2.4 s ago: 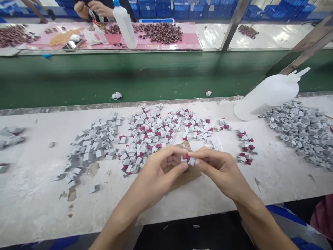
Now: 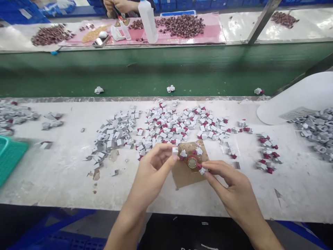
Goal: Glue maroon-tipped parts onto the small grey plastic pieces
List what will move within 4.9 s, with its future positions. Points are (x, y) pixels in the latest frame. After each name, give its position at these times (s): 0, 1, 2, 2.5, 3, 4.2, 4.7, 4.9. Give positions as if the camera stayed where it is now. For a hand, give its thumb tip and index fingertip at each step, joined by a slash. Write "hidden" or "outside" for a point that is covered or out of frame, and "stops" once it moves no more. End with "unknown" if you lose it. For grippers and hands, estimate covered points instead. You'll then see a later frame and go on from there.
maroon-tipped grey part: (202, 169) (211, 166) (210, 111) (205, 87) (169, 95) stops
small grey plastic piece: (175, 151) (201, 161) (195, 115) (181, 106) (165, 96) stops
maroon-tipped grey part: (259, 91) (259, 91) (226, 89) (225, 123) (223, 172) (198, 168) (207, 166) (213, 161)
small grey plastic piece: hidden hidden hidden hidden (173, 103) (178, 150) (187, 152) (199, 155)
left hand: (179, 154)/(176, 151) (204, 161)/(203, 157) (195, 119)/(196, 116) (206, 85)/(200, 83) (173, 104)/(175, 100) (185, 152)/(180, 148) (193, 154)/(189, 151) (205, 158)/(201, 154)
right hand: (206, 171)/(199, 168) (211, 162)/(208, 157) (218, 95)/(215, 89) (219, 125)/(217, 120) (224, 175)/(221, 171) (202, 170)/(193, 165) (209, 166)/(204, 159) (215, 160)/(213, 153)

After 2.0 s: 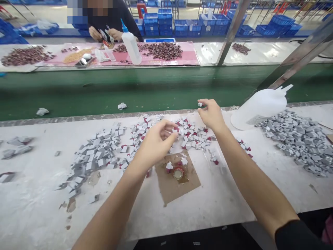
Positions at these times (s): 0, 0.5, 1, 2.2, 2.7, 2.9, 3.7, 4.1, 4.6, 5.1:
maroon-tipped grey part: (175, 131) (186, 105) (76, 117) stops
small grey plastic piece: (172, 132) (128, 126) (73, 118) stops
maroon-tipped grey part: (201, 105) (201, 136) (204, 181) (180, 181) (187, 177) (191, 171) (189, 166) (185, 111) (190, 106) (147, 112)
small grey plastic piece: hidden hidden (158, 119) (163, 164) (170, 165) (181, 167) (184, 163) (169, 145) (155, 127) (144, 114)
maroon-tipped grey part: hidden hidden hidden (217, 114) (217, 114) (217, 114) (217, 114) (209, 104) (197, 145) (200, 180)
left hand: (177, 133)/(178, 130) (187, 101)/(182, 99) (157, 120)/(159, 116) (169, 166)/(165, 163) (176, 167)/(173, 165) (186, 170)/(185, 166) (191, 165)/(191, 164) (183, 114)/(184, 111) (189, 103)/(184, 100) (122, 148)/(125, 142)
right hand: (197, 109)/(194, 104) (199, 137)/(198, 132) (209, 183)/(206, 180) (188, 182)/(179, 178) (193, 176)/(187, 171) (196, 170)/(194, 164) (193, 167)/(186, 164) (207, 105)/(203, 99) (198, 147)/(196, 145) (205, 186)/(204, 187)

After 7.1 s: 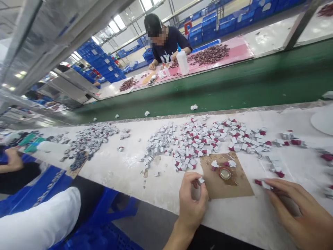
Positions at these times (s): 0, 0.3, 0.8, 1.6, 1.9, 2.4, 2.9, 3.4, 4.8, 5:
maroon-tipped grey part: (263, 184) (265, 181) (270, 188) (262, 204) (248, 199) (219, 188) (222, 182) (222, 176) (243, 194) (242, 200)
small grey plastic piece: (201, 181) (201, 176) (202, 174) (203, 178) (205, 180) (206, 180) (205, 178) (206, 179) (234, 183) (233, 188)
left hand: (201, 182)/(202, 178) (202, 178)/(203, 174) (204, 176)/(202, 172) (206, 182)/(203, 177) (204, 183)/(206, 178) (204, 182)/(208, 179) (203, 181)/(207, 178) (205, 181)/(206, 177) (238, 186)/(242, 183) (235, 192)/(242, 191)
right hand: (265, 191)/(260, 182) (270, 184)/(264, 183) (264, 185)/(261, 180) (261, 194)/(257, 189) (247, 191)/(247, 181) (229, 183)/(225, 176) (233, 182)/(228, 177) (233, 179)/(225, 173) (244, 189)/(237, 181) (243, 194)/(234, 185)

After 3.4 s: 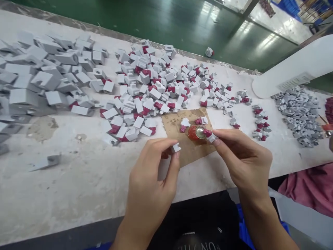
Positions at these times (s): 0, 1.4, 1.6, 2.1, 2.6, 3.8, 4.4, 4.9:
maroon-tipped grey part: (209, 136) (251, 144) (251, 152) (213, 103) (164, 56) hidden hidden hidden
small grey plastic piece: (176, 148) (233, 141) (230, 148) (206, 100) (159, 55) hidden hidden hidden
maroon-tipped grey part: hidden hidden hidden hidden hidden (240, 101) (277, 115) (230, 162)
left hand: (173, 152)/(179, 145) (239, 144)/(239, 138) (233, 153)/(240, 149) (205, 103)/(209, 104) (167, 61)/(167, 56) (222, 105)/(225, 109) (284, 121)/(280, 109) (229, 168)/(218, 157)
right hand: (213, 139)/(211, 132) (250, 145)/(246, 135) (251, 153)/(243, 143) (246, 120)/(237, 109) (244, 97)/(236, 95) (238, 101)/(229, 102) (298, 110)/(258, 121) (236, 172)/(233, 157)

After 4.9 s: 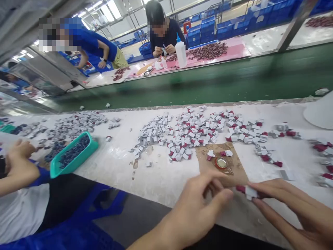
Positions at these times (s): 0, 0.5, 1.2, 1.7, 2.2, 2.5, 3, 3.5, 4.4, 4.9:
maroon-tipped grey part: (247, 191) (255, 186) (227, 163) (240, 161) (240, 165) (239, 173) (187, 126) hidden hidden hidden
small grey plastic piece: (148, 165) (155, 165) (187, 173) (221, 160) (236, 160) (236, 169) (188, 126) hidden hidden hidden
small grey plastic piece: hidden hidden hidden hidden hidden hidden hidden hidden (159, 138) (171, 139)
left hand: (229, 187)/(229, 181) (155, 166)/(153, 166) (186, 176)/(189, 173) (226, 165)/(226, 159) (243, 169)/(241, 162) (243, 180)/(239, 171) (188, 127)/(184, 127) (177, 132)/(175, 129) (161, 139)/(158, 137) (174, 141)/(170, 138)
right hand: (256, 204)/(247, 186) (259, 193)/(255, 182) (231, 164)/(224, 160) (243, 162)/(239, 156) (243, 167)/(238, 158) (239, 176)/(235, 170) (276, 157)/(271, 151) (273, 159)/(274, 150) (313, 150)/(312, 148) (223, 100)/(213, 96)

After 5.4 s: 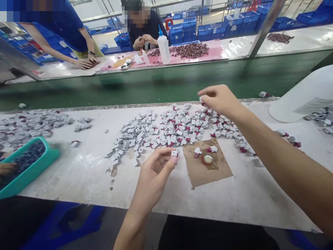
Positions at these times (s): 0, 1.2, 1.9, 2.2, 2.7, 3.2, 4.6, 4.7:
maroon-tipped grey part: (202, 99) (225, 181) (219, 162) (215, 161) (219, 169) (219, 173) hidden hidden
small grey plastic piece: (174, 153) (210, 177) (201, 170) (201, 171) (207, 167) (211, 170) hidden hidden
left hand: (177, 155)/(175, 152) (216, 181)/(217, 176) (204, 173)/(206, 167) (203, 175)/(206, 169) (212, 170)/(211, 165) (220, 174)/(219, 169) (148, 128)/(144, 126) (145, 132)/(140, 129)
right hand: (204, 100)/(198, 98) (227, 183)/(222, 175) (222, 164)/(216, 158) (219, 162)/(212, 157) (221, 171)/(219, 163) (221, 174)/(218, 166) (207, 101)/(203, 97) (191, 99)/(191, 94)

